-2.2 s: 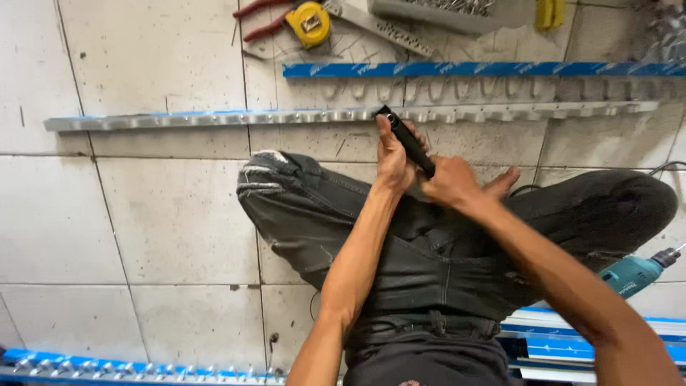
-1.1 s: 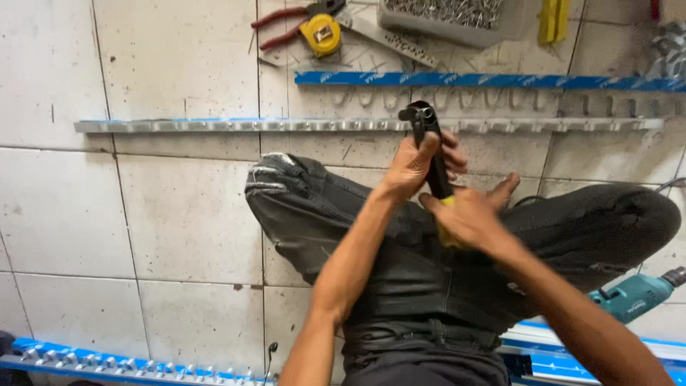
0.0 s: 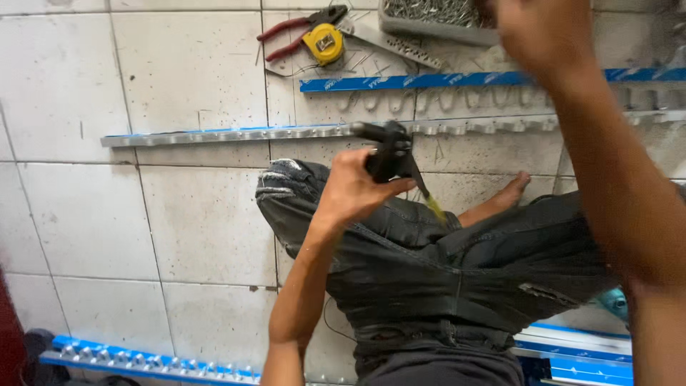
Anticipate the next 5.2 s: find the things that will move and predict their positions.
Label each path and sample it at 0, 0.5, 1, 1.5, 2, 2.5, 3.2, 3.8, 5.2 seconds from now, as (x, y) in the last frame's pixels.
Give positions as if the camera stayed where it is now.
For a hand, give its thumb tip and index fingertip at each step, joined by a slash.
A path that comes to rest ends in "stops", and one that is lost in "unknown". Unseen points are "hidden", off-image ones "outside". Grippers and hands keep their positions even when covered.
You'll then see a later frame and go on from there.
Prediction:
black hand riveter with yellow grips: (399, 166) (430, 211) (446, 215) (526, 201) (432, 158) (430, 153) (411, 161) (429, 169) (433, 167)
long silver aluminium hook rail: (407, 129) (407, 129) (407, 129) (410, 130) (366, 124) (353, 124) (344, 131) stops
left hand: (413, 184)/(402, 166) (436, 223)/(418, 207) (477, 236)/(450, 207) (416, 149)/(415, 121) (387, 128)/(388, 121) (386, 127)/(389, 121) (390, 128)/(420, 143) stops
right hand: (485, 9)/(477, 23) (490, 220)/(502, 212) (486, 246)/(505, 186) (485, 229)/(479, 202) (427, 172)/(433, 149) (424, 166)/(434, 147) (417, 185)/(415, 122) (435, 211)/(453, 204) (443, 194)/(458, 172)

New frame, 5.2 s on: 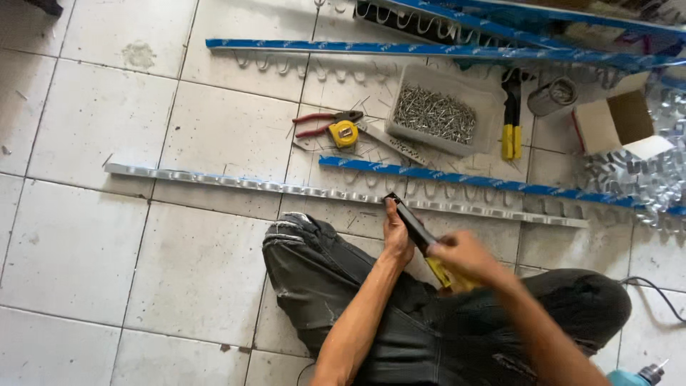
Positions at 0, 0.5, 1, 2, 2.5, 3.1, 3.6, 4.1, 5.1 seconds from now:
black hand riveter with yellow grips: (420, 236) (415, 232) (431, 248) (431, 245) (428, 259) (427, 268) (462, 274) (447, 237) (421, 219)
long silver aluminium hook rail: (348, 196) (355, 199) (362, 200) (362, 200) (362, 200) (362, 200) (362, 200) (350, 197) (337, 192)
left hand: (388, 201)/(412, 216) (371, 201)/(416, 208) (426, 208)/(443, 220) (447, 251)/(432, 254) (429, 266)/(420, 260) (433, 273)/(422, 267) (479, 262)/(464, 244) (395, 212)/(399, 198) (384, 203)/(384, 194)
right hand: (427, 260)/(439, 245) (418, 262)/(424, 262) (418, 274)/(432, 292) (454, 120)/(463, 116) (466, 257)/(459, 249) (451, 260)/(446, 255) (435, 285)/(432, 271) (435, 246)/(442, 237) (416, 236)/(418, 224)

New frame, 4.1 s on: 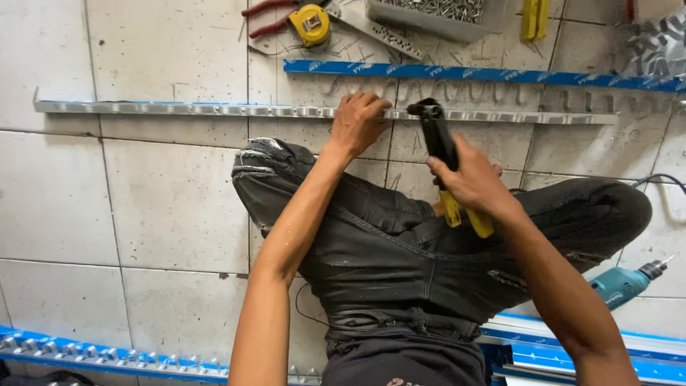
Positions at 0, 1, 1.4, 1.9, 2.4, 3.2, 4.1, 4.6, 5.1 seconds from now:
black hand riveter with yellow grips: (443, 153) (413, 133) (409, 146) (408, 149) (407, 145) (407, 144) (410, 142) (408, 136) (417, 180)
long silver aluminium hook rail: (330, 113) (315, 108) (305, 109) (306, 112) (303, 110) (306, 104) (336, 111) stops
left hand: (386, 125)/(389, 109) (371, 116)/(370, 105) (382, 96)/(412, 117) (375, 99)/(409, 125) (372, 105)/(399, 128) (373, 104)/(395, 126) (354, 114)/(413, 126) (408, 133)/(392, 135) (429, 181)/(408, 189)
right hand: (427, 166)/(436, 153) (407, 154)/(411, 138) (395, 166)/(403, 136) (408, 184)/(422, 183) (411, 178)/(423, 181) (417, 183)/(429, 185) (405, 172)/(422, 184) (453, 15)/(459, 38) (473, 4)/(468, 10)

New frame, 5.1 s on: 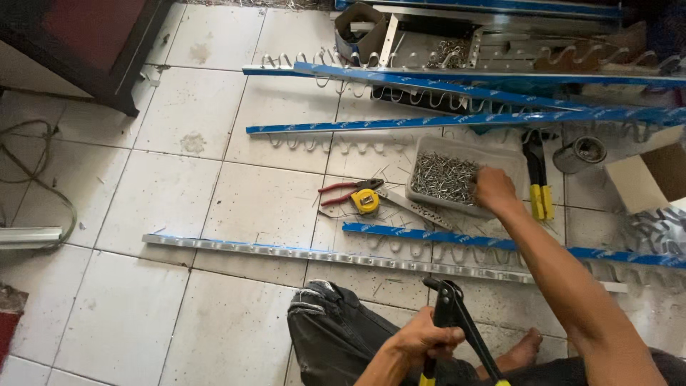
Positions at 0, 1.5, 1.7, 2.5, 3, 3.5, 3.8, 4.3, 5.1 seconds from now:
black hand riveter with yellow grips: (452, 327) (433, 310) (434, 325) (428, 333) (490, 346) (485, 314) (464, 308) (457, 299) (448, 304)
long silver aluminium hook rail: (375, 263) (375, 263) (375, 263) (375, 263) (375, 263) (362, 257) (358, 257) (340, 256) (329, 251)
left hand: (464, 330)/(445, 335) (443, 332)/(428, 313) (446, 342)/(428, 323) (444, 344)/(425, 328) (513, 362)/(485, 355) (422, 273)/(424, 257) (424, 268)/(426, 259) (407, 266)/(407, 260) (413, 258)/(432, 267)
right hand: (485, 190)/(482, 194) (481, 294)/(475, 282) (480, 337)/(469, 325) (466, 344)/(463, 322) outside (473, 338)/(478, 340) (456, 324)/(470, 341) (450, 324)/(459, 325) (442, 333)/(460, 319)

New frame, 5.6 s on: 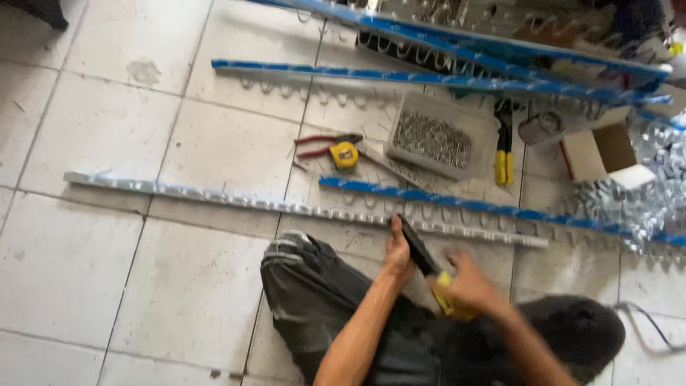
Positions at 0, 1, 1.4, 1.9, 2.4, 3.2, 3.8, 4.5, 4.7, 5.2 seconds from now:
black hand riveter with yellow grips: (423, 261) (417, 255) (420, 262) (426, 263) (418, 259) (413, 255) (422, 271) (431, 290) (428, 282) (438, 291)
long silver aluminium hook rail: (311, 211) (314, 216) (315, 217) (316, 214) (315, 218) (321, 216) (327, 219) stops
left hand: (396, 224)/(411, 241) (393, 223)/(416, 240) (393, 222)/(413, 242) (390, 222)/(412, 238) (391, 221)/(416, 240) (375, 221)/(418, 231) (422, 242)/(424, 246) (441, 291)/(421, 288) (440, 286)/(418, 283) (460, 302)/(438, 295)
right hand: (427, 292)/(441, 265) (412, 281)/(425, 285) (419, 291)/(429, 271) (423, 289)/(432, 288) (418, 286)/(425, 283) (411, 288)/(421, 287) (418, 294)/(432, 306) (445, 165)/(446, 160) (453, 170)/(448, 164) (472, 165)/(475, 162)

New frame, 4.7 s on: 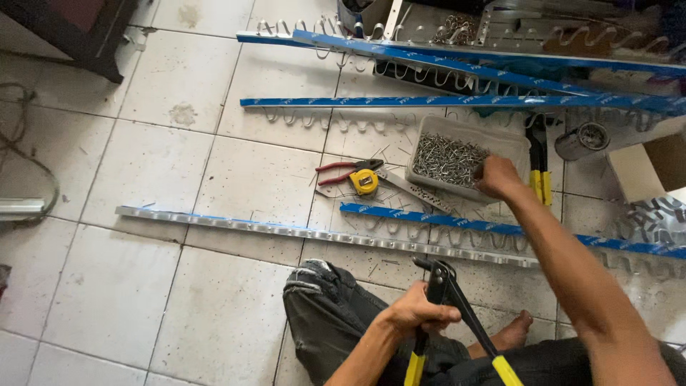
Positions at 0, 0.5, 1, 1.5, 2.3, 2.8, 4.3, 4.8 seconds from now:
black hand riveter with yellow grips: (447, 311) (457, 322) (443, 321) (473, 331) (456, 277) (447, 275) (437, 278) (439, 275)
long silver aluminium hook rail: (343, 238) (343, 238) (343, 238) (343, 238) (326, 231) (322, 231) (318, 234) (313, 230)
left hand: (460, 316)/(437, 311) (482, 335)/(458, 326) (449, 333)/(438, 319) (509, 342)/(487, 286) (400, 248)/(408, 232) (409, 245)/(412, 239) (413, 242)/(436, 264) (410, 239)/(434, 261)
right hand: (479, 184)/(473, 178) (496, 181)/(500, 177) (495, 327)/(481, 319) (456, 363)/(462, 302) (447, 283)/(457, 275) (439, 282)/(449, 274) (432, 309)/(443, 307) (438, 307)/(444, 306)

